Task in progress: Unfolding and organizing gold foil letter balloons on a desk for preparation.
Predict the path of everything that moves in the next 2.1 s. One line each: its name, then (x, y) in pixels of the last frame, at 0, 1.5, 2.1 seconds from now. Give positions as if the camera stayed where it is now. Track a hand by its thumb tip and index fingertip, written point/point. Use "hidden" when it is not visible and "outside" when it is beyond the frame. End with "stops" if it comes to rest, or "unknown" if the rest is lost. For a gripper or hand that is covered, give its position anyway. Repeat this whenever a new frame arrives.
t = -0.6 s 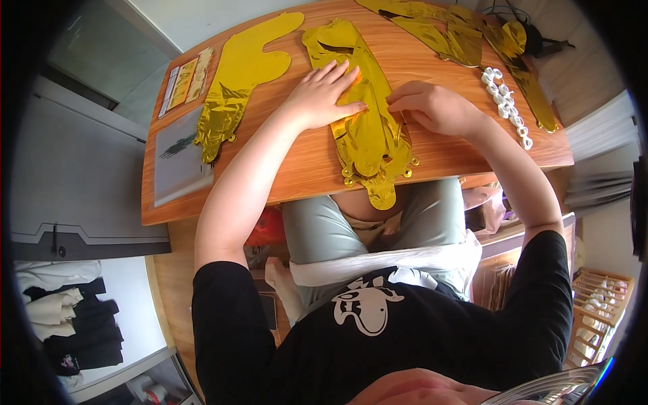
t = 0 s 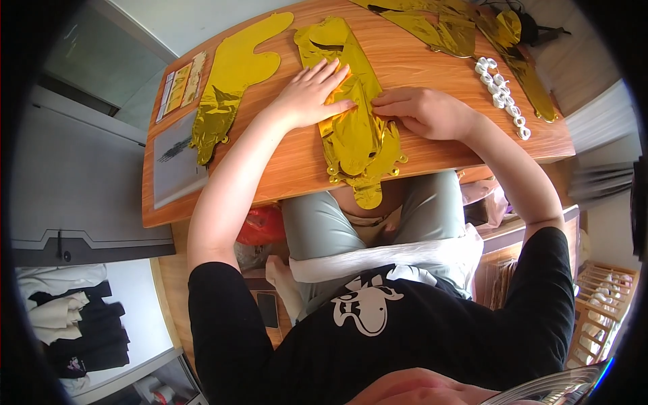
folded gold foil letter balloon: (352, 109) (365, 156) (368, 157)
left hand: (348, 106)/(344, 66) (342, 186)/(370, 164) (342, 184)/(372, 166)
right hand: (405, 119)/(382, 110) (406, 184)/(388, 171) (411, 179)/(404, 170)

